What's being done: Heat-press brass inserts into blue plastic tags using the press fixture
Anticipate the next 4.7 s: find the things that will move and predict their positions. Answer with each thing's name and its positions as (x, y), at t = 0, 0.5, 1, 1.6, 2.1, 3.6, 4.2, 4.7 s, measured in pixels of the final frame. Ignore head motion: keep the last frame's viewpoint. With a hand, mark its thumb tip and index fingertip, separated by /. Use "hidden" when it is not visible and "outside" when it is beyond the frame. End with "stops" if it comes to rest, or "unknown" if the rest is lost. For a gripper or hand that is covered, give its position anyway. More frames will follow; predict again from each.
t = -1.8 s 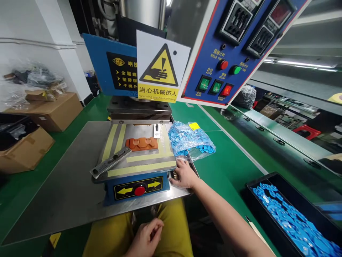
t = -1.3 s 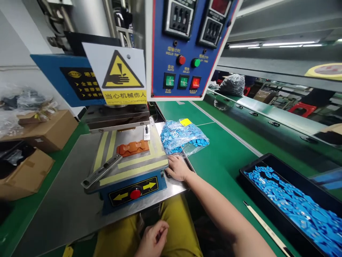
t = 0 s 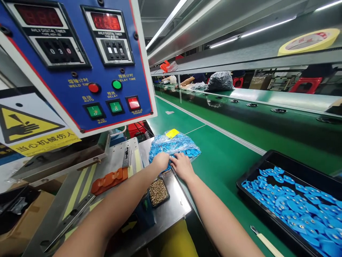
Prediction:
blue plastic tag: hidden hidden (73, 221) (98, 177) (101, 176) (97, 181) stops
left hand: (167, 162)/(166, 161) (167, 164)/(169, 161) (77, 222)/(88, 209) (99, 178)/(101, 176) (101, 178)/(103, 177) (98, 183)/(98, 176) (97, 180)/(101, 180) (98, 181)/(100, 180)
right hand: (171, 164)/(170, 160) (175, 162)/(174, 163) (172, 161)/(174, 163) (109, 175)/(109, 177) (110, 177)/(105, 176) (110, 177)/(105, 178) stops

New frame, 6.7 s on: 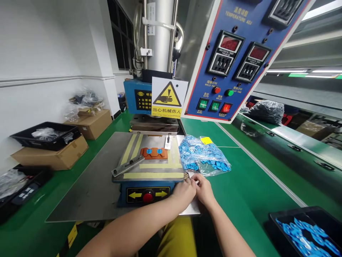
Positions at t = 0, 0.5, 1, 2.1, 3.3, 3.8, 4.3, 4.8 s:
small brass insert: hidden (192, 172) (165, 156) (163, 153) (157, 149) (157, 149) (158, 149) hidden
left hand: (190, 187)/(191, 182) (166, 189)/(168, 192) (140, 157)/(142, 159) (148, 147)/(150, 148) stops
right hand: (192, 180)/(191, 182) (195, 172)/(192, 174) (165, 157)/(167, 155) (166, 154)/(164, 155) (161, 150)/(155, 150) (159, 152)/(154, 151) (162, 152)/(156, 148) (163, 152)/(157, 147)

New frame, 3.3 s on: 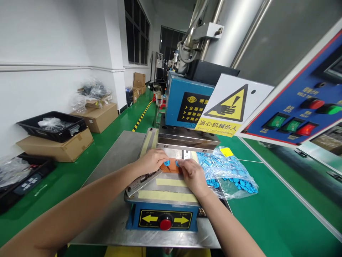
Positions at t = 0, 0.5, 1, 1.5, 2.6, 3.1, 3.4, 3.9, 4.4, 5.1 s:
left hand: (167, 158)/(169, 162) (165, 159)/(170, 163) (165, 159)/(170, 162) (165, 159)/(170, 161) (181, 209)/(193, 209) outside (208, 237)/(214, 233) (211, 208)/(214, 211) (213, 212)/(217, 208) (239, 234)/(242, 241)
right hand: (183, 165)/(175, 164) (181, 167)/(174, 165) (183, 167)/(176, 162) (185, 167)/(178, 160) (220, 204)/(217, 206) (216, 208)/(214, 208) (222, 211)/(219, 209) (221, 214)/(218, 216) (228, 216)/(227, 217) (243, 208)/(236, 202)

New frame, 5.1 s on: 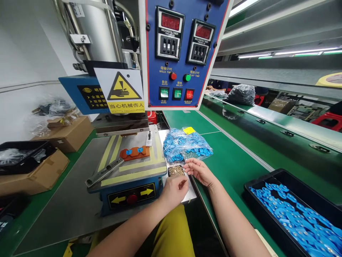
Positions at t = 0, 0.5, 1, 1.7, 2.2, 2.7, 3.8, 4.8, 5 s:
small brass insert: (183, 166) (168, 163) (137, 145) (136, 147) (137, 145) hidden hidden hidden hidden
left hand: (186, 182)/(189, 186) (139, 188)/(146, 188) (103, 176)/(108, 173) (112, 156)/(117, 157) (126, 149)/(131, 152) unknown
right hand: (189, 164)/(186, 163) (170, 164)/(169, 163) (138, 145)/(136, 147) (142, 146)/(133, 148) (142, 146)/(134, 145) (149, 143)/(142, 141) (165, 181)/(165, 176) (199, 155)/(201, 155) (199, 156)/(200, 155)

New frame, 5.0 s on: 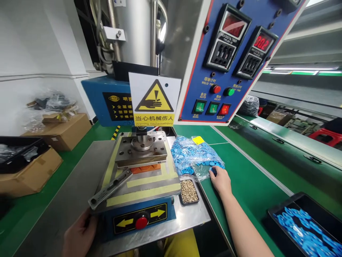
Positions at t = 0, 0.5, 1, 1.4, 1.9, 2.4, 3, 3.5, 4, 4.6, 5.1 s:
left hand: (94, 213)/(97, 209) (96, 212)/(101, 205) (99, 211)/(103, 207) (99, 211)/(104, 208) (99, 211)/(103, 213) (98, 211)/(104, 211) (100, 210)/(105, 208) (99, 211)/(105, 207) (100, 211)/(105, 211) stops

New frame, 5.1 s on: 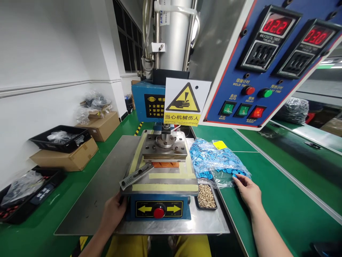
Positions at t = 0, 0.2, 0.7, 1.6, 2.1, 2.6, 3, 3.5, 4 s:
blue plastic tag: hidden hidden hidden (159, 145) (159, 145) (161, 146) (158, 154) (174, 183) hidden
left hand: (126, 194)/(130, 195) (125, 195)/(129, 197) (125, 195)/(128, 199) (114, 189)/(117, 186) (149, 148)/(151, 152) (160, 145)/(158, 147) (156, 154)/(153, 156) (178, 185)/(173, 190) outside
right hand: (234, 177)/(235, 176) (234, 177)/(235, 176) (234, 177)/(235, 176) (244, 173)/(244, 171) (179, 146)/(179, 150) (172, 145)/(176, 147) (173, 145)/(176, 147) (197, 177)/(201, 182) outside

